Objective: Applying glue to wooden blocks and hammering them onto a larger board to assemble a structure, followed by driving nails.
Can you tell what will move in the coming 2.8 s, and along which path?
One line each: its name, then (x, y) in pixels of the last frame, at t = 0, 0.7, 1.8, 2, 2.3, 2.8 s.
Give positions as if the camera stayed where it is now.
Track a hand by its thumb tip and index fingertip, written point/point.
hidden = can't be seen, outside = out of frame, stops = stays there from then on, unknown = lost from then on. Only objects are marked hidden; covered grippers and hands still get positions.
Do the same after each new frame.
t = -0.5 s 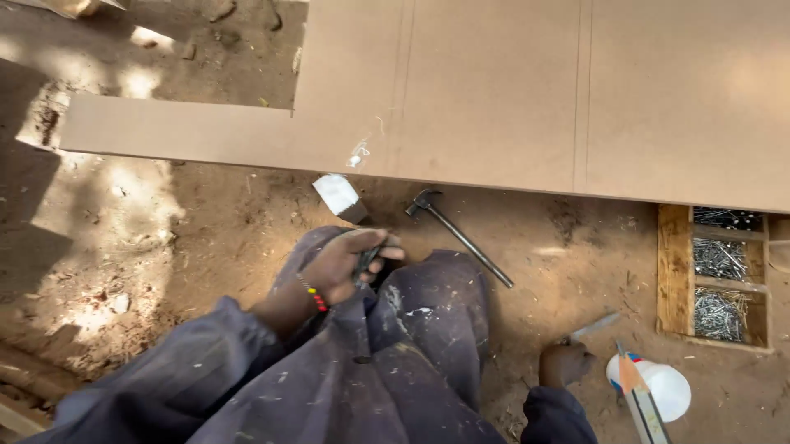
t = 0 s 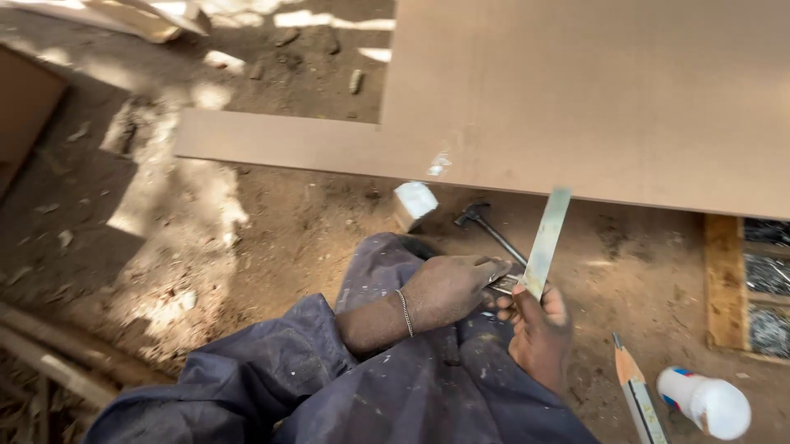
metal try square: (543, 250) (364, 145) (373, 144) stops
striped pencil: (638, 395) (478, 387) (401, 195) (399, 195) (394, 196) (391, 196)
left hand: (483, 290)/(511, 262) (335, 191)/(348, 173) (339, 194)/(361, 163) stops
right hand: (516, 286)/(520, 276) (450, 307)/(457, 317) (379, 189)/(379, 189) (378, 190)/(378, 189) (372, 185)/(371, 188) (367, 184)/(369, 190)

